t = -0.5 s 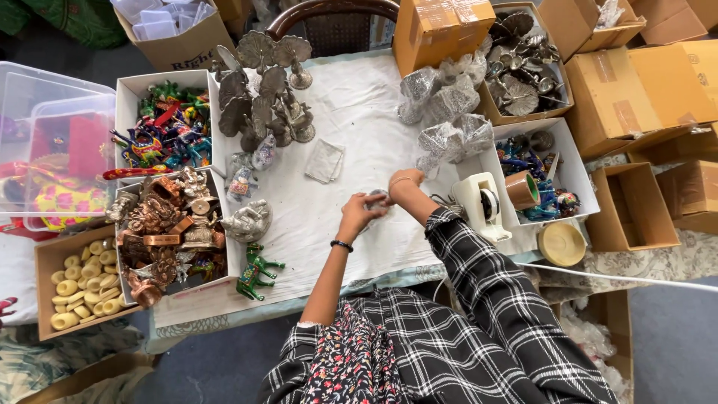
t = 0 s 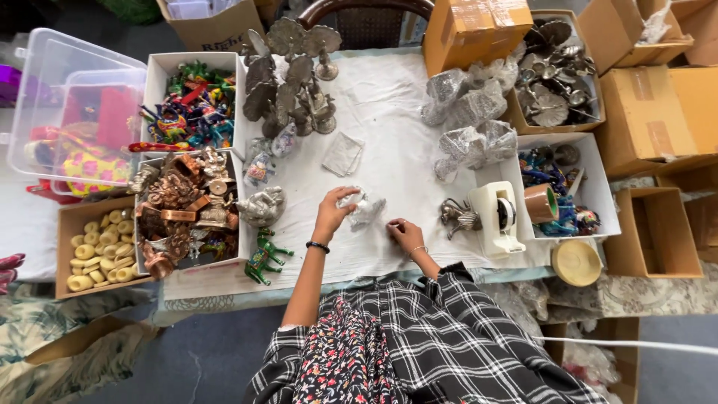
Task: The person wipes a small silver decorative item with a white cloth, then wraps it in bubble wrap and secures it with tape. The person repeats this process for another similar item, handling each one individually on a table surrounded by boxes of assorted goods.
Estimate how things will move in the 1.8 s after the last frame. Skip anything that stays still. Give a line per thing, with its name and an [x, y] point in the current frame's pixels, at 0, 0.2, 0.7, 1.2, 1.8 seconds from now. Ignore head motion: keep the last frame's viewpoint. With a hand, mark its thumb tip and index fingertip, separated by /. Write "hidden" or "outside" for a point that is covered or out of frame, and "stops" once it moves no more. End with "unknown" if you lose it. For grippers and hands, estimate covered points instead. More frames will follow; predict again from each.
bubble-wrapped silver figurine: [361, 210] [362, 219] [377, 215] [374, 215] hidden
small folded whitish wrapping piece: [342, 155] [342, 155] [342, 155] [342, 155] [413, 179]
left hand: [356, 208]/[357, 190] [354, 220]/[351, 195] [354, 256]/[362, 253] [338, 198]/[334, 193] [397, 196]/[403, 183]
right hand: [385, 222]/[387, 217] [391, 203]/[384, 217] [390, 208]/[394, 201] [416, 207]/[416, 200] [406, 183]/[403, 186]

